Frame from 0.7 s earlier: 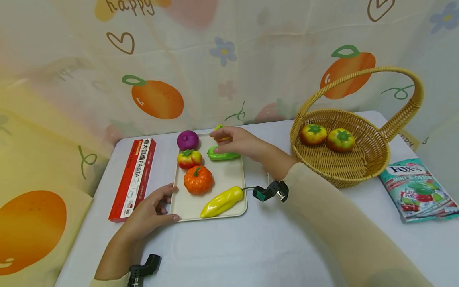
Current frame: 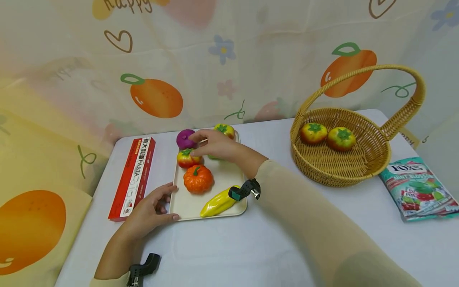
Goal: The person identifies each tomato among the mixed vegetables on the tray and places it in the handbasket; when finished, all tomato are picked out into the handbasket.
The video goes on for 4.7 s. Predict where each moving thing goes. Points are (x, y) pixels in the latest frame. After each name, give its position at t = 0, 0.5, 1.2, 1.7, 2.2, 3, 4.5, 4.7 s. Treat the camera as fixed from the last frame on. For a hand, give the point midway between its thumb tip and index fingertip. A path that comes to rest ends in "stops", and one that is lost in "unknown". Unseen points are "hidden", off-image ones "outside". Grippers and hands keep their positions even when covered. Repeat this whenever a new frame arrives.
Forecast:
red-yellow tomato: (189, 159) (189, 158) (188, 158) (188, 159) (189, 154) (199, 151) (243, 162) (253, 160)
right hand: (187, 147) (181, 151) (181, 156) (181, 155) (183, 151) (193, 147) (236, 159) (246, 157)

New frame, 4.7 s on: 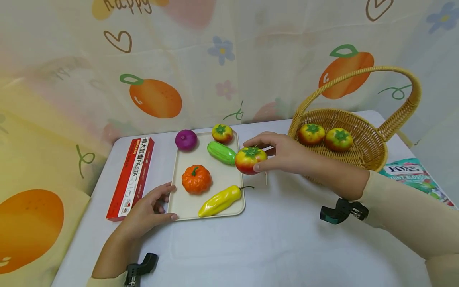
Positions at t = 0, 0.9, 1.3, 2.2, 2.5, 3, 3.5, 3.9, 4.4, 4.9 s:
red-yellow tomato: (251, 160) (290, 155) (306, 150) (310, 149) (310, 152) (311, 155) (311, 157) (313, 158) (316, 162) (316, 162)
right hand: (244, 157) (282, 152) (298, 148) (302, 148) (302, 151) (301, 156) (301, 156) (302, 155) (304, 156) (306, 154)

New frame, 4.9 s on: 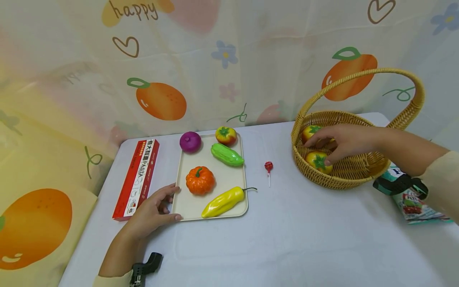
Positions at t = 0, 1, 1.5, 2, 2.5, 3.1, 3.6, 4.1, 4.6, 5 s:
right hand: (309, 156) (271, 162) (247, 151) (233, 136) (229, 129) (225, 130) stops

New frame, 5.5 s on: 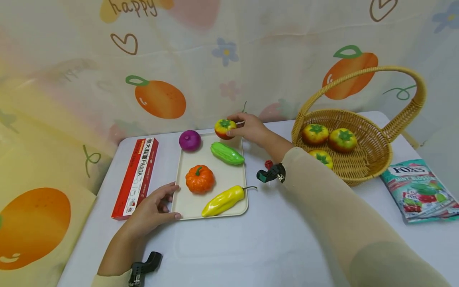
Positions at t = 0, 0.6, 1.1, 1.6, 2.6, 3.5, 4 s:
red-yellow tomato: (225, 129) (227, 132) (231, 142) (252, 149) (300, 149) (342, 150) (352, 153)
right hand: (223, 126) (225, 129) (229, 139) (250, 147) (296, 147) (337, 147) (344, 150)

